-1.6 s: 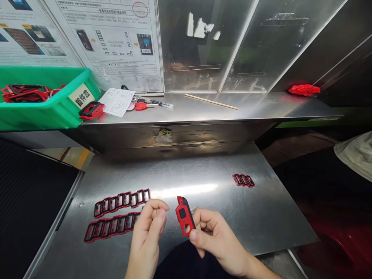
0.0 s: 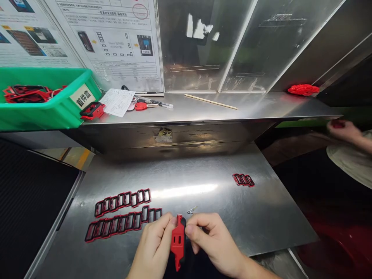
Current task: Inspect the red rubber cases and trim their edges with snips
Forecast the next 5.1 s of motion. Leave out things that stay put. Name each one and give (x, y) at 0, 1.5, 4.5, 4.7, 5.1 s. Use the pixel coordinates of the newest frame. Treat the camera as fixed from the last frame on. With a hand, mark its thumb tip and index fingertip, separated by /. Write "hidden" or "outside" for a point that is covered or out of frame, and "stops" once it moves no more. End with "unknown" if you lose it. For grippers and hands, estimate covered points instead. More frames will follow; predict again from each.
red and black rubber case: (178, 242) (192, 250) hidden hidden hidden
red and black rubber case: (237, 179) (237, 179) (231, 178) (225, 186) (185, 232)
right hand: (184, 224)/(191, 248) (209, 258)/(208, 265) (225, 178)/(226, 178) unknown

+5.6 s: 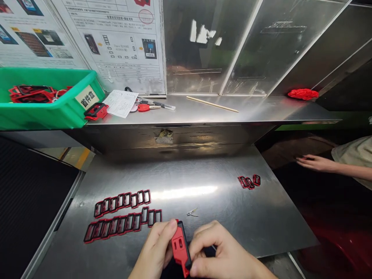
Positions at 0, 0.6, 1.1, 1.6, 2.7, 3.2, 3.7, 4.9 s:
red and black rubber case: (181, 247) (181, 254) (185, 250) (184, 253) (184, 248) (179, 243) (178, 236) (162, 226)
left hand: (175, 219)/(174, 240) (171, 232)/(179, 228) (178, 256)/(184, 231) (183, 240)/(181, 268) (183, 266)/(187, 258) (172, 231)/(174, 252) (170, 217)/(173, 246) (160, 206)/(173, 232)
right hand: outside/(185, 275) outside (192, 276)/(193, 275) (189, 248)/(197, 271) (185, 223)/(188, 249) (187, 231)/(175, 234) (185, 226)/(177, 243) (186, 215)/(187, 210)

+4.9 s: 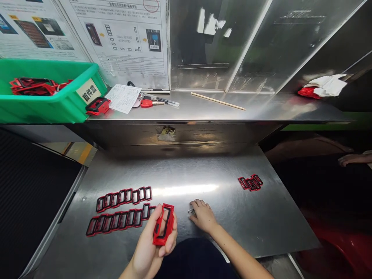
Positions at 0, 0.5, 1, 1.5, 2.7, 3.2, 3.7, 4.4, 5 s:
red and black rubber case: (164, 225) (173, 226) (168, 204) (170, 209) (172, 221) (170, 221) (170, 225) (172, 226) (170, 223)
small metal snips with yellow handles: (191, 212) (191, 211) (190, 211) (193, 204) (178, 240) (182, 224) (194, 208) (182, 242) (177, 239)
left hand: (163, 205)/(175, 231) (167, 201)/(178, 237) (171, 198)/(174, 207) (168, 201)/(174, 221) (167, 213)/(174, 217) (168, 211)/(170, 233) (165, 214)/(168, 241) (167, 217)/(169, 231) (165, 215)/(168, 228)
right hand: (187, 213)/(188, 208) (186, 223)/(179, 220) (189, 207)/(187, 205) (194, 210)/(189, 204) (180, 240)/(169, 241) (185, 226)/(192, 226) (188, 201)/(193, 205) (185, 250)/(184, 249) (179, 243)/(180, 250)

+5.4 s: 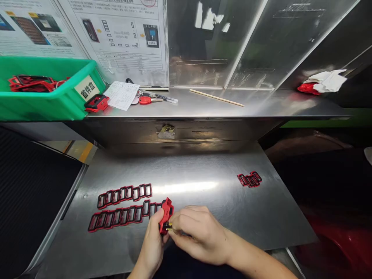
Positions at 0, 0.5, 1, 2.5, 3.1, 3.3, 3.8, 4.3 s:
red and black rubber case: (166, 216) (167, 220) (171, 223) (170, 229) (176, 219) (176, 222) (177, 227) (179, 210)
small metal snips with yellow handles: (169, 226) (193, 199) stops
left hand: (163, 208)/(159, 231) (163, 209)/(170, 232) (168, 213)/(171, 232) (170, 217)/(170, 248) (178, 224)/(178, 214) (179, 233)/(173, 210) (173, 234)/(172, 221) (175, 220)/(172, 206)
right hand: (174, 233)/(176, 246) (190, 201)/(198, 196) (172, 220)/(167, 200) (180, 215)/(168, 217) (185, 219)/(183, 208) (187, 233)/(195, 199) (191, 233)/(194, 207) (190, 216)/(190, 202)

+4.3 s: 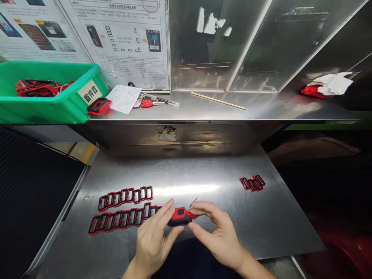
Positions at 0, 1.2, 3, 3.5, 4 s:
red and black rubber case: (245, 184) (238, 179) (185, 246) (178, 242) (178, 240)
left hand: (176, 226)/(172, 212) (161, 187)/(158, 196) (177, 231)/(191, 245) (170, 222)/(184, 225) (165, 217)/(168, 247)
right hand: (191, 222)/(191, 207) (232, 180)/(233, 179) unknown

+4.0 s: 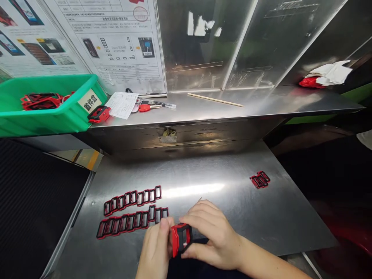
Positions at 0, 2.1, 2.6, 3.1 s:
red and black rubber case: (181, 239) (191, 239) (193, 237) (187, 238)
right hand: (182, 263)/(179, 225) (190, 274)/(182, 224) (191, 266)/(186, 221) (188, 271)/(183, 231)

